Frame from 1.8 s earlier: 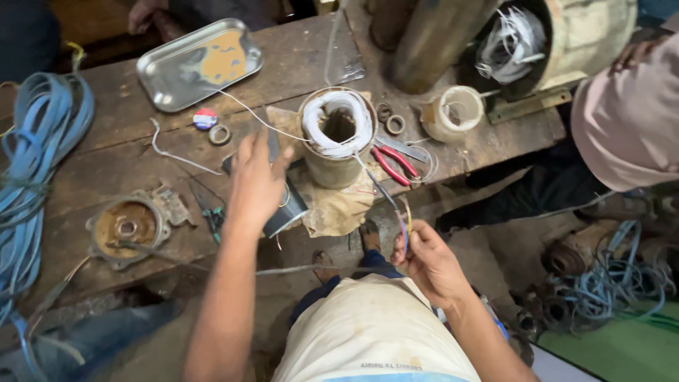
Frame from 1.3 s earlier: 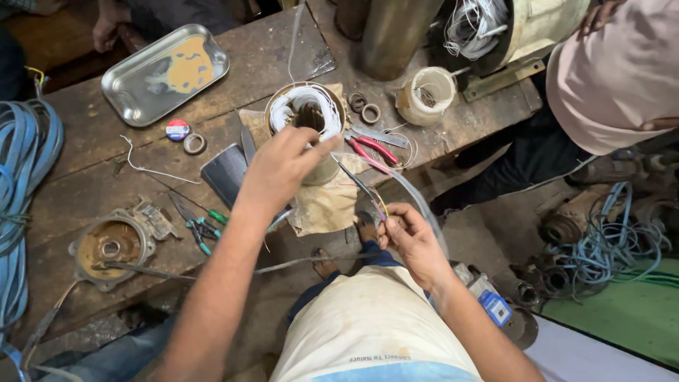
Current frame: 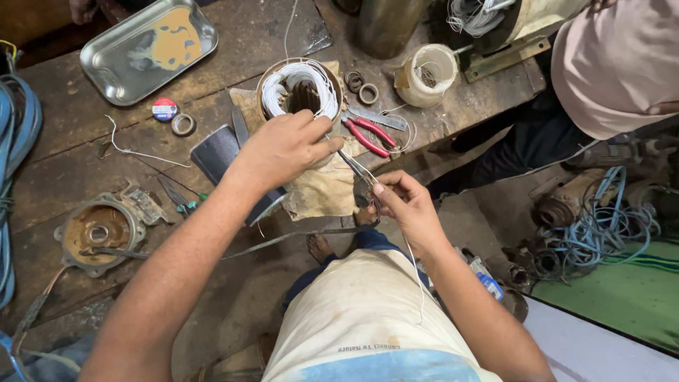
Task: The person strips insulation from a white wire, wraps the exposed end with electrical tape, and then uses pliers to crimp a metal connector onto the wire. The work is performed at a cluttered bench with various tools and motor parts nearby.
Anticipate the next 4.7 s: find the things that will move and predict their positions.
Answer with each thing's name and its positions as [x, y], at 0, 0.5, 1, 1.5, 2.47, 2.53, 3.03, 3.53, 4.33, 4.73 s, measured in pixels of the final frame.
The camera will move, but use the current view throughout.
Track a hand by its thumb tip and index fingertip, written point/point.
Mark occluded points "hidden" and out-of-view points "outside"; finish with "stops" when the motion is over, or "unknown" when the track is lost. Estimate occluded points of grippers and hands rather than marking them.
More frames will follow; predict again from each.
white winding lead wire: [403, 231] [428, 246] [398, 142] [478, 55] [488, 61] [490, 60] [478, 71] [442, 46] [492, 34] [496, 42]
flat steel knife blade: [378, 118] [378, 118] [378, 118] [389, 99] [391, 97] [388, 95] [382, 106] [385, 104] [391, 102] [391, 104]
grey power cable with coloured cores: [271, 242] [209, 252] [261, 210] stops
left hand: [318, 154]/[337, 142] [379, 180]/[383, 164] [353, 100]/[352, 114] [400, 53]/[393, 44] [420, 57]/[413, 56] [418, 58]/[412, 56] [408, 73]/[398, 87] [400, 89]/[387, 110] [419, 74]/[402, 96] [417, 76]/[400, 95]
right hand: [380, 187]/[375, 187] [389, 181]/[391, 174] [426, 177]/[429, 176] [420, 79]/[426, 70] [436, 83]/[409, 51] [431, 80]/[403, 51] [418, 86]/[394, 77] outside [418, 98]/[393, 63] [415, 91]/[388, 72]

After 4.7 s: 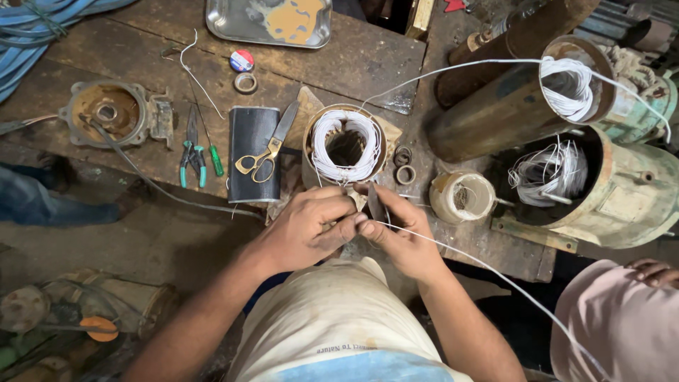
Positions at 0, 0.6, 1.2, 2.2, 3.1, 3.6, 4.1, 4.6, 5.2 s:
white winding lead wire: [451, 248] [450, 215] [437, 197] [433, 220] [452, 230] [467, 258] [447, 256] [424, 262] [430, 194]
flat steel knife blade: [376, 204] [384, 211] hidden [401, 210] [363, 238] [405, 263] [371, 242] [354, 246] [387, 239]
left hand: [362, 224]/[344, 224] [367, 224]/[348, 225] [360, 200]/[336, 205] [374, 221]/[353, 224] [348, 210]/[332, 212] [354, 220]/[331, 220] [355, 220]/[340, 217] [340, 236]/[340, 223] [362, 201]/[341, 203]
right hand: [363, 228]/[360, 193] [402, 223]/[380, 200] [435, 211]/[432, 187] [417, 228]/[398, 201] [370, 250]/[359, 212] [407, 258]/[398, 234] [370, 242]/[373, 196] [353, 248]/[345, 220] [405, 238]/[394, 200]

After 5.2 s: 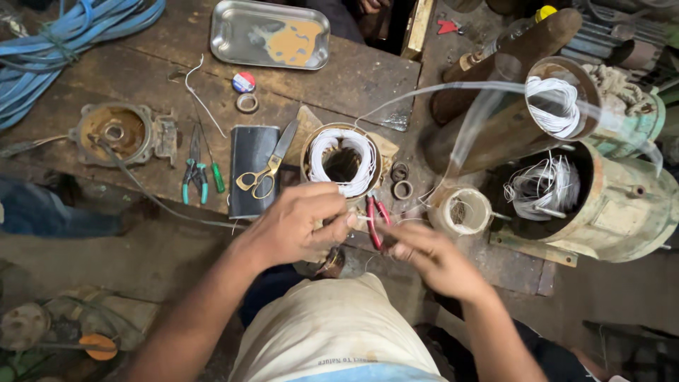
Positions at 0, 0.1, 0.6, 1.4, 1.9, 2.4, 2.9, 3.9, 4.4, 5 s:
white winding lead wire: [419, 212] [424, 216] [444, 204] [459, 230] [391, 226] [500, 237] [446, 251] [450, 226] [447, 237] [456, 231]
flat steel knife blade: [378, 256] [382, 256] [389, 245] [473, 237] [379, 210] [458, 233] [371, 251] [388, 225] [458, 217] [488, 233]
left hand: [353, 220]/[333, 221] [358, 223]/[338, 223] [361, 225]/[351, 228] [371, 230]/[350, 234] [357, 231]/[349, 226] [342, 243]/[325, 239] [360, 238]/[338, 236] [371, 250]/[350, 244] [363, 246]/[342, 244] [365, 246]/[346, 243]
right hand: [398, 255]/[387, 217] [389, 264]/[377, 226] [388, 241]/[373, 221] [464, 260]/[455, 226] [379, 233]/[373, 202] [454, 249]/[444, 214] [377, 265]/[367, 229] [388, 242]/[375, 214] [461, 236]/[449, 207] [454, 231]/[448, 226]

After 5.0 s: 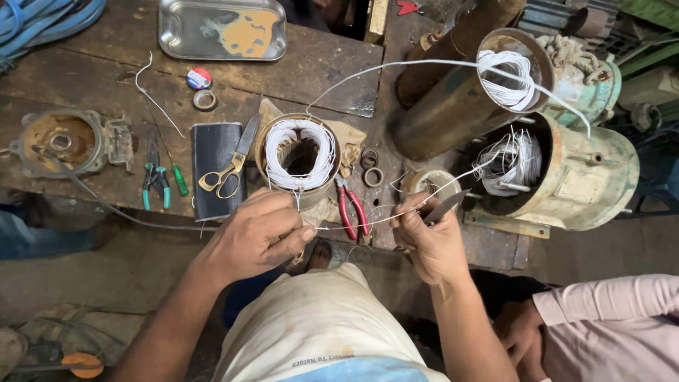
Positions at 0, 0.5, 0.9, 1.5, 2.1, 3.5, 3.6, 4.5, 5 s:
white winding lead wire: [408, 210] [399, 206] [389, 207] [403, 229] [409, 218] [400, 231] [399, 230] [423, 243] [396, 236]
flat steel knife blade: [443, 209] [514, 199] [349, 239] [475, 234] [352, 232] [421, 208] [417, 203] [373, 245] [354, 240]
left hand: [312, 234]/[292, 233] [304, 234]/[282, 236] [317, 237]/[295, 235] [315, 235]/[297, 234] [329, 244]/[311, 247] [318, 245]/[295, 243] [320, 242]/[294, 239] [316, 241]/[291, 239] [314, 242]/[288, 243]
right hand: [409, 211]/[405, 206] [480, 195]/[479, 190] [351, 252]/[333, 226] [472, 250]/[462, 215] [361, 254]/[346, 232] [423, 226]/[405, 201] [418, 226]/[404, 201] [377, 260]/[373, 239] [361, 254]/[346, 227]

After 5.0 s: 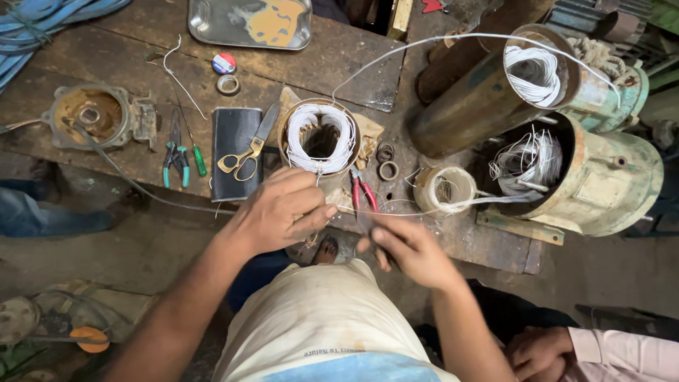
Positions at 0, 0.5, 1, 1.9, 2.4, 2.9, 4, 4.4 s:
white winding lead wire: [414, 214] [422, 219] [408, 198] [350, 227] [328, 236] [308, 232] [274, 238] [258, 263]
flat steel knife blade: [367, 225] [403, 205] [429, 201] [379, 174] stops
grey power cable with coloured cores: [186, 207] [186, 207] [186, 207] [204, 209] [196, 242] [160, 241] [139, 235] [139, 244]
left hand: [334, 212]/[309, 212] [344, 223]/[321, 220] [341, 207]/[323, 204] [308, 247]/[302, 237] [298, 283]/[299, 280] [264, 260]/[267, 252] [251, 276]/[250, 280] [250, 283]/[249, 276]
right hand: [376, 233]/[363, 206] [397, 215]/[384, 189] [442, 200]/[424, 183] [371, 248]/[365, 241] [340, 268]/[318, 256] [312, 273]/[289, 260] [293, 261]/[302, 249] [269, 299]/[267, 290]

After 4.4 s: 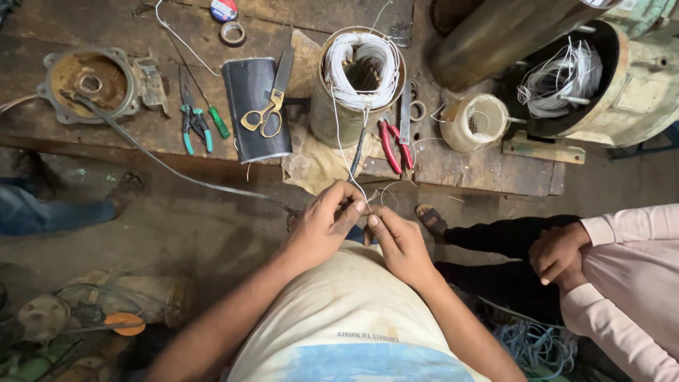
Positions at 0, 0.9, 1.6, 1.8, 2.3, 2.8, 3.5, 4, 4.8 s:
white winding lead wire: [359, 189] [357, 194] [354, 192] [353, 185] [354, 185] [354, 180] [349, 169] [345, 162] [342, 161]
grey power cable with coloured cores: [228, 190] [220, 190] [208, 192] [212, 193] [213, 196] [216, 197] [206, 187] stops
left hand: [362, 205]/[356, 201] [358, 209]/[357, 206] [354, 211]/[350, 207] [351, 212]/[352, 204] [354, 211]/[353, 206] [354, 210]/[352, 205] [352, 206]/[350, 201] stops
right hand: [372, 222]/[365, 216] [365, 228]/[365, 227] [363, 245]/[365, 251] [371, 205]/[379, 203] [377, 194]/[389, 196] [374, 192]/[379, 190] [375, 215]/[374, 212] [366, 204]/[370, 202] [358, 210]/[365, 206]

